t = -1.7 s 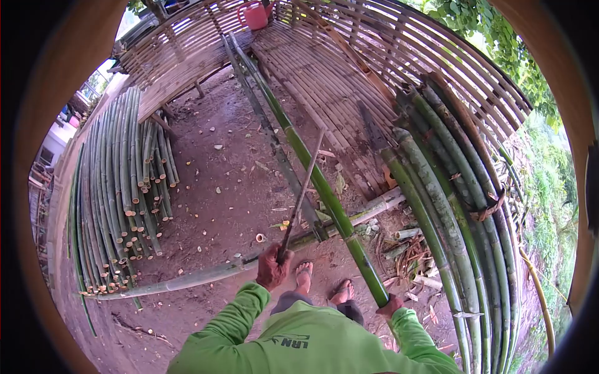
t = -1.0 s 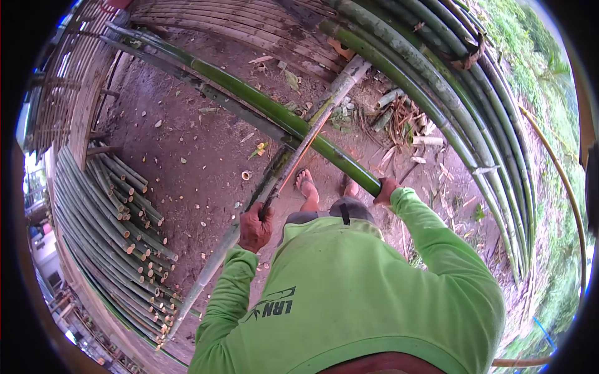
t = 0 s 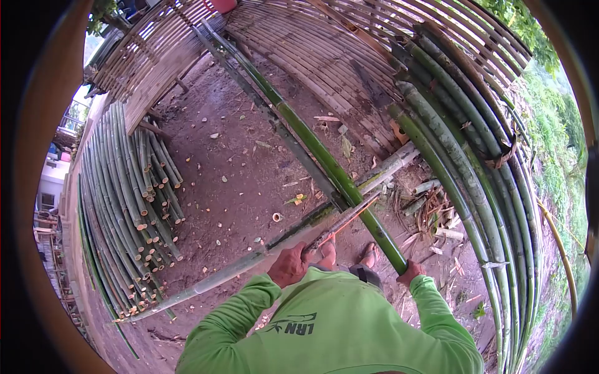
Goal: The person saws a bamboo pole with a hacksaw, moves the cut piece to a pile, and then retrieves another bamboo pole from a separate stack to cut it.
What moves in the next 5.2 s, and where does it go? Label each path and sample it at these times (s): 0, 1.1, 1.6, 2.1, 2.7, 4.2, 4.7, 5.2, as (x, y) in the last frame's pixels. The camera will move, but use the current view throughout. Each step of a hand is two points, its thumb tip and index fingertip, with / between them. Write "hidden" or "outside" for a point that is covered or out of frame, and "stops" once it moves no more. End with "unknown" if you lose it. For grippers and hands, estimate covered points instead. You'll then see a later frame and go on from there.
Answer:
hacksaw with orange blade: (341, 224) (350, 214) (348, 221) (364, 247) (370, 257) (369, 256) (375, 256) (372, 261)
thick green bamboo pole: (307, 138) (333, 161) (335, 168) (337, 181) (348, 186) stops
left hand: (311, 252)/(306, 249) (317, 245)/(309, 245) (311, 253)/(305, 252) (332, 273)/(324, 274) (341, 286)/(332, 287) (345, 285)/(337, 287) (350, 286)/(342, 290) (350, 293)/(342, 295)
right hand: (399, 279)/(406, 267) (403, 268)/(409, 257) (403, 275)/(409, 262) (403, 298)/(405, 285) (384, 247)/(386, 246) (380, 247)/(382, 243) stops

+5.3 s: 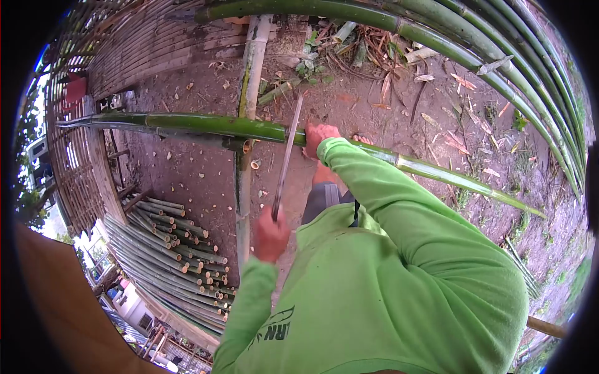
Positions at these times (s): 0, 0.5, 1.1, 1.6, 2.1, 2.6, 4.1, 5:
hacksaw with orange blade: (288, 154) (288, 151) (293, 112) (288, 137) (285, 150) (285, 156) (278, 130) (174, 225)
thick green bamboo pole: (220, 124) (216, 126) (212, 129) (189, 137) (188, 139) (186, 142) (179, 140) (179, 140)
left hand: (282, 198)/(278, 205) (283, 197)/(279, 204) (289, 166)/(286, 171) (289, 178)/(285, 180) (286, 190)/(283, 191) (286, 198)/(281, 197) (281, 166)/(276, 165) (198, 252)/(205, 254)
right hand: (314, 141)/(314, 135) (315, 143)/(313, 137) (313, 143)/(312, 139) (304, 154)/(309, 142) (302, 155)/(310, 141) (302, 157)/(308, 143) (305, 167)/(308, 151) (130, 156)/(121, 135)

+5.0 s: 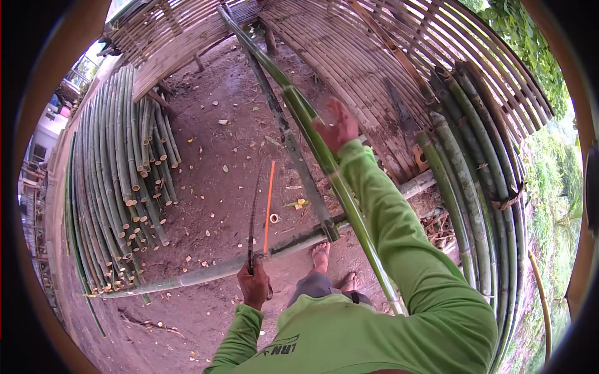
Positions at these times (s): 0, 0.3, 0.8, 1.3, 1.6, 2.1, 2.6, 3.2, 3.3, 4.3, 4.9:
hacksaw with orange blade: (261, 215) (250, 217) (249, 239) (256, 281) (263, 267) (257, 251) (255, 251) (254, 248) (254, 248) (247, 256) (252, 237)
thick green bamboo pole: (276, 73) (314, 112) (290, 119) (270, 141) (257, 138) stops
green bamboo pole section: (342, 187) (342, 187) (342, 187) (342, 187) (320, 190) (328, 135) (303, 126) (310, 123) (311, 128) (304, 114) (303, 136)
left hand: (257, 260)/(262, 269) (249, 252)/(255, 257) (249, 272)/(254, 280) (259, 309)/(265, 316) (259, 300)/(262, 309) (252, 286)/(255, 294) (249, 291)/(252, 298) (250, 286)/(254, 294) (251, 288)/(255, 296) (249, 290)/(249, 295) (249, 287)/(252, 289)
right hand: (318, 130)/(333, 110) (380, 236)/(399, 212) (344, 233)/(343, 226) (320, 260)/(328, 240) (376, 301)/(382, 282) (367, 217)/(376, 203) (374, 277)/(383, 268) (360, 222)/(372, 204) (363, 232)/(379, 213) (354, 224)/(368, 210) (358, 255)/(366, 256)

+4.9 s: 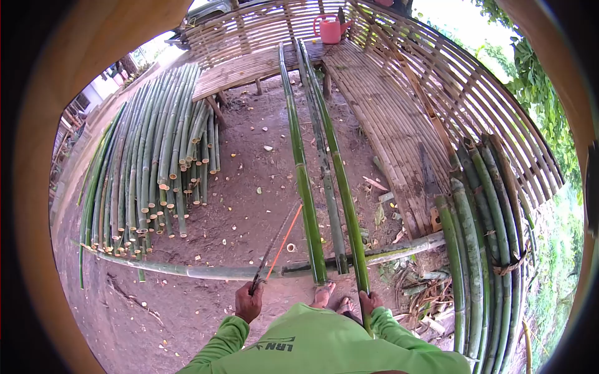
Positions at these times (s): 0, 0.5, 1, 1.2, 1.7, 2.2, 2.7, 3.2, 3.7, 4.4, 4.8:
hacksaw with orange blade: (278, 245) (288, 249) (300, 248) (313, 244) (334, 262) (347, 270) (354, 269) (371, 278) (381, 280) (368, 285) (382, 287)
green bamboo pole section: (341, 178) (347, 185) (349, 186) (350, 187) (354, 209) (354, 208) (357, 208) (365, 207) (370, 210) (360, 176) (361, 200)
left hand: (261, 285)/(261, 289) (267, 288)/(264, 296) (274, 284)/(269, 291) (282, 278)/(275, 284) (289, 280)/(278, 285) (311, 280)/(302, 278) (316, 278)/(308, 277) (336, 291)/(330, 290) (350, 289)/(344, 288) (338, 299)/(331, 296) (359, 298)/(350, 296)
right hand: (361, 291)/(367, 296) (336, 273)/(360, 248) (349, 267)/(366, 240) (350, 267)/(367, 240) (366, 281)/(377, 277) (368, 272)/(368, 281) (374, 268)/(371, 282) (378, 287)/(384, 286) (382, 288)/(385, 286) (381, 293)/(384, 290) (371, 297)/(373, 297)

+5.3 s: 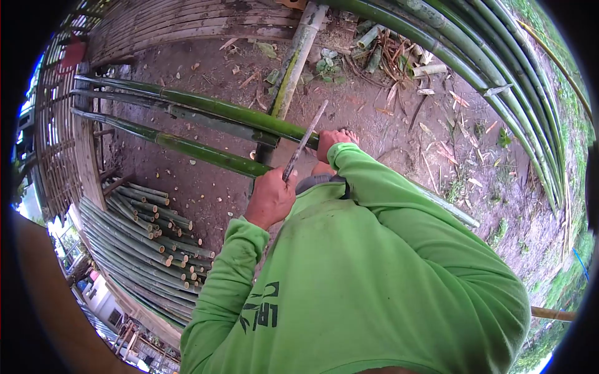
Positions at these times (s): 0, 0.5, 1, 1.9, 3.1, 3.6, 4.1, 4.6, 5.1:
hacksaw with orange blade: (305, 140) (307, 135) (313, 126) (307, 127) (285, 177) (297, 163) (300, 157) (317, 144) (328, 160)
green bamboo pole section: (206, 105) (201, 104) (188, 103) (173, 105) (200, 107) (201, 98) (201, 94) (189, 100) (189, 100)
left hand: (294, 175)/(285, 184) (300, 167)/(295, 172) (301, 169)/(296, 171) (300, 167)/(298, 161) (277, 220)/(272, 225) (289, 207)/(285, 209) (297, 199)/(290, 203) (316, 175)/(308, 174) (310, 195)/(304, 197)
right hand: (328, 148)/(328, 144) (321, 147)/(326, 139) (321, 148)/(325, 140) (316, 150)/(324, 140) (318, 145)/(324, 136) (326, 137)/(333, 128) (332, 135)/(339, 127) (331, 146)/(339, 137) (406, 141)/(407, 134)

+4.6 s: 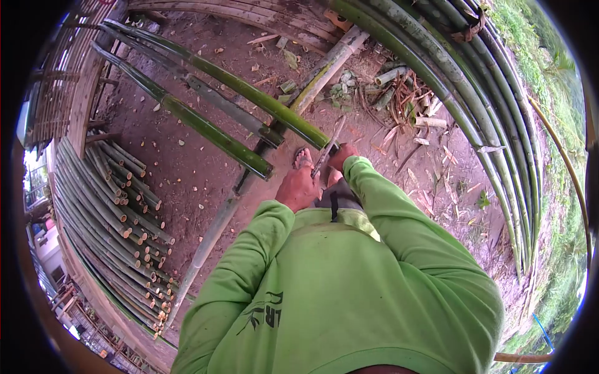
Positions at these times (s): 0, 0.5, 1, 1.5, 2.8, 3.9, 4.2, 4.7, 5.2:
hacksaw with orange blade: (328, 149) (331, 167) (312, 137) (352, 102) (313, 40) stops
green bamboo pole section: (225, 78) (225, 78) (225, 78) (225, 78) (210, 71) (199, 89) (189, 149) (189, 286) (216, 326)
thin green bamboo offcut: hidden (456, 236) (539, 50) hidden hidden hidden hidden hidden hidden
left hand: (319, 176)/(309, 174) (305, 195)/(297, 197) (272, 195)/(260, 201) (327, 166)/(308, 181) (308, 137)/(297, 137) (290, 138)/(310, 138) (251, 197)/(281, 182) (193, 295)/(201, 286) (209, 323)/(214, 317)
right hand: (331, 160)/(340, 155) (402, 172)/(404, 166) (485, 16)/(486, 9) (474, 72)/(481, 67) (327, 146)/(328, 123) (384, 209)/(397, 195) (370, 208)/(377, 190) (305, 236)/(299, 227) (234, 269)/(228, 264)

